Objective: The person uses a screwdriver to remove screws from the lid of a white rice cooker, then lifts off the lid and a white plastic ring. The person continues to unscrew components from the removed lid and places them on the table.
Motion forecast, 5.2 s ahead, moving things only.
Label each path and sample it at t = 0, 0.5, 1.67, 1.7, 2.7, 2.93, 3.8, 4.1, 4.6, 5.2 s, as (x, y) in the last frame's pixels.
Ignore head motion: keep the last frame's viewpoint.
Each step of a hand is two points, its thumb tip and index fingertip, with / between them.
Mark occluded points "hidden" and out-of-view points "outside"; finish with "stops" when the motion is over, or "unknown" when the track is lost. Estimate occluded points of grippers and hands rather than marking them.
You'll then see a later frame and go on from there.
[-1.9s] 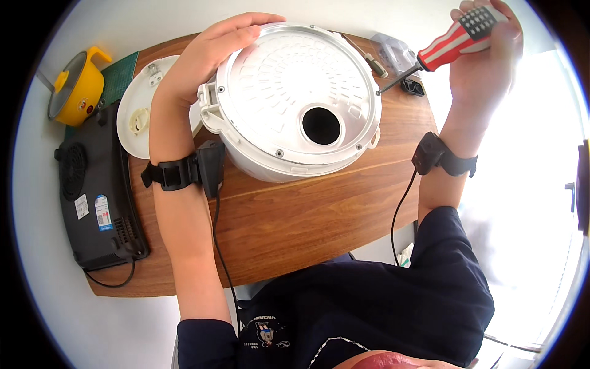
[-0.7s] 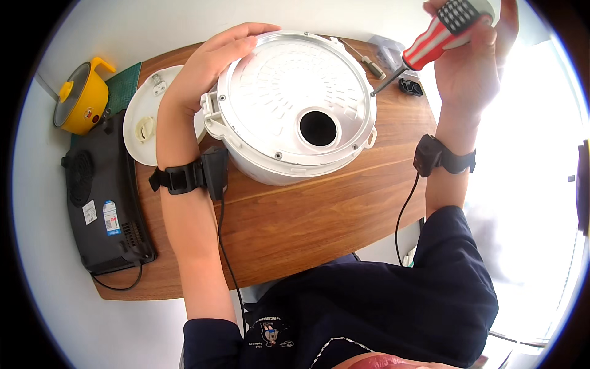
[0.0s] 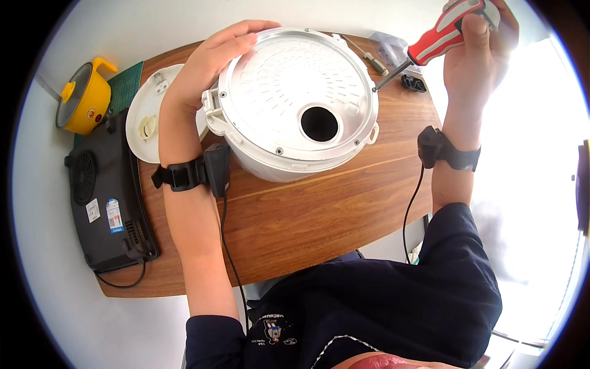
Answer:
stars-and-stripes screwdriver: (435, 42) (425, 35) (440, 40) (439, 40) (429, 37) (432, 35) (452, 53) (457, 60) (480, 74) (472, 94)
small metal screw: (374, 89) (371, 90) (381, 90) (380, 90) (374, 89) (374, 88) (387, 78) (396, 80) (423, 71) hidden
left hand: (255, 38)/(278, 30) (253, 39)/(276, 32) (265, 34)/(281, 30) (267, 33)/(283, 30) (263, 32)/(278, 28) (265, 31)/(280, 29) (209, 19)/(228, 21) (297, 1)/(283, 0) (422, 75)/(413, 69) (473, 44)/(454, 46)
right hand: (515, 39)/outside (487, 10)/outside (505, 37)/outside (511, 47)/(494, 7) (491, 26)/outside (492, 19)/outside (500, 60)/(493, 35) (501, 73)/(499, 51) (522, 100)/(521, 80) (486, 55)/(491, 51)

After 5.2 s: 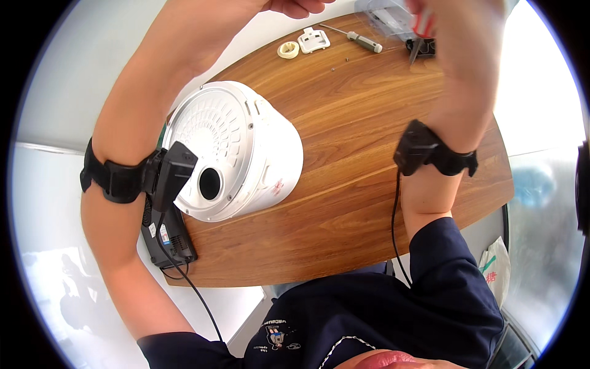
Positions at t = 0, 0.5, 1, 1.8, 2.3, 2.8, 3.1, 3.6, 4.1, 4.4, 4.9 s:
stars-and-stripes screwdriver: (422, 26) outside (334, 39) (343, 48) (345, 1) (161, 67) (165, 56) (165, 64) (166, 66) (173, 65) (182, 55)
left hand: outside outside/(287, 3) (240, 66)/(242, 62) (204, 72)/(206, 70) (191, 88)/(196, 77) (210, 92)/(213, 87) (217, 84)/(222, 76) (224, 81)/(226, 73) (220, 81)/(221, 74) (217, 85)/(219, 76) (226, 80)/(226, 71)
right hand: outside outside (332, 44)/(326, 34) (348, 60)/(337, 46) (328, 2)/outside unknown

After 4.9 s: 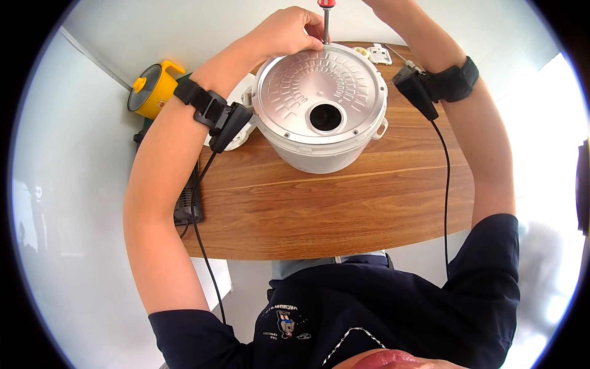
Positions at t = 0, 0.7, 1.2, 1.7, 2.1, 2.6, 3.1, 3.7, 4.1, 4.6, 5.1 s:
stars-and-stripes screwdriver: (326, 6) (326, 5) (332, 4) (319, 6) outside (380, 2) (442, 34) (440, 35) (444, 50) (417, 45) (419, 39)
small metal screw: (326, 44) (324, 44) (331, 42) (321, 44) (320, 43) (356, 24) (382, 46) (386, 47) (398, 76) (372, 28) (382, 19)
left hand: (321, 48)/(320, 41) (318, 46)/(322, 40) (330, 44)/(322, 38) (320, 43)/(314, 39) (320, 44)/(319, 39) (323, 37)/(316, 35) (329, 35)/(316, 34) (325, 39)/(312, 35) (325, 16)/(311, 27) (381, 8)/(379, 36) (381, 8)/(376, 29)
right hand: outside outside outside outside outside outside (478, 40)/(484, 27) (475, 35)/(480, 25) (484, 36)/(480, 23) (388, 29)/(392, 23) (396, 19)/(399, 20)

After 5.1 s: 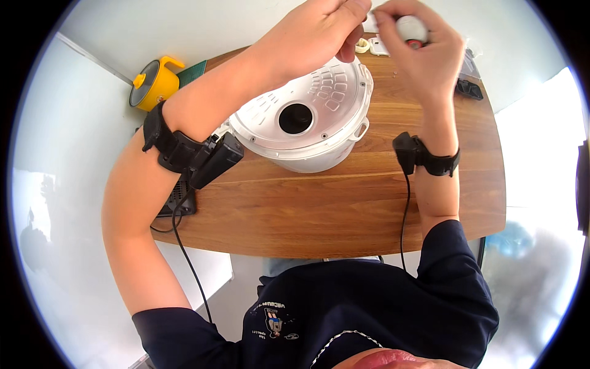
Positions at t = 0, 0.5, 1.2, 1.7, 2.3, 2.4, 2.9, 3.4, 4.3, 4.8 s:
stars-and-stripes screwdriver: (413, 36) (402, 63) (404, 68) (415, 55) (390, 16) (295, 5) (199, 62) (264, 63) (380, 118) (500, 96)
round metal inner lid: (301, 101) (301, 101) (301, 101) (301, 101) (301, 101) (301, 101) (301, 101) (292, 98) (282, 85) (427, 41)
left hand: (365, 1)/(361, 25) (283, 50)/(287, 57) (280, 58)/(285, 63) (263, 48)/(272, 51) (237, 54)/(244, 47) (236, 45)/(243, 37) (242, 82)/(244, 72) (257, 141)/(258, 123) (248, 116)/(240, 102) (181, 61)/(183, 46)
right hand: (386, 13)/(390, 14) (401, 67)/(402, 62) (402, 74)/(405, 70) (405, 60)/(410, 57) unknown

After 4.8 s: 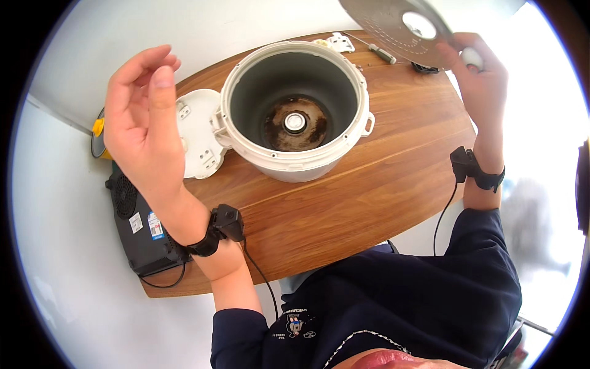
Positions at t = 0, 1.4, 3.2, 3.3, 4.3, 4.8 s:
stars-and-stripes screwdriver: (472, 60) hidden (362, 159) (361, 159) (359, 156) (371, 145)
round metal inner lid: (398, 26) (400, 98) stops
white plastic ring: (295, 164) (295, 164) (298, 104) (299, 104) (144, 107) (141, 115)
left hand: (163, 68)/(163, 52) (217, 68)/(219, 59) (341, 154)/(318, 144) (341, 153)/(318, 144) (90, 170)/(151, 152) (47, 219)/(159, 97)
right hand: (442, 49)/(447, 48) (399, 122)/(402, 115) (367, 166)/(350, 146) (367, 166)/(351, 146) (365, 163)/(350, 145) (365, 148)/(366, 113)

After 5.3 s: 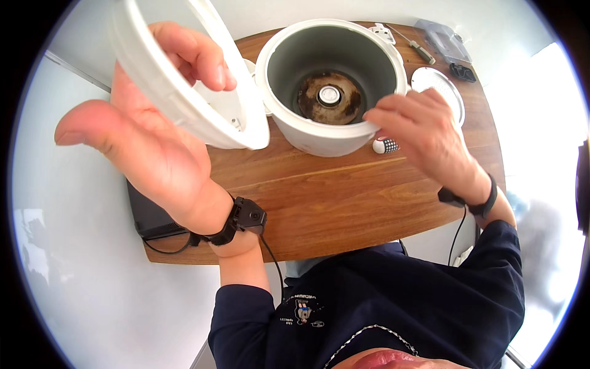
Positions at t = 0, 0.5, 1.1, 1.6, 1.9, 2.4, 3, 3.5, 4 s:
white plastic ring: (189, 65) (355, 34) (371, 37) (367, 41) (370, 40) (373, 43) (371, 47) (377, 45) (372, 45)
white rice cooker body: (330, 88) (339, 64) (335, 80) stops
left hand: (56, 173)/(207, 35) (157, 62)/(188, 67) (295, 90)/(310, 53) (311, 93)/(324, 68) (312, 88)/(322, 67) (316, 88)/(321, 69) (319, 87)/(322, 72) (317, 84)/(318, 67) (318, 83)/(319, 65)
right hand: (388, 132)/(378, 116) (403, 52)/(390, 39) (384, 83)/(374, 61) (391, 68)/(375, 70) (396, 64)/(376, 69) (399, 72)/(378, 71) (402, 70)/(381, 68) (405, 75)/(383, 70) (410, 64)/(385, 65)

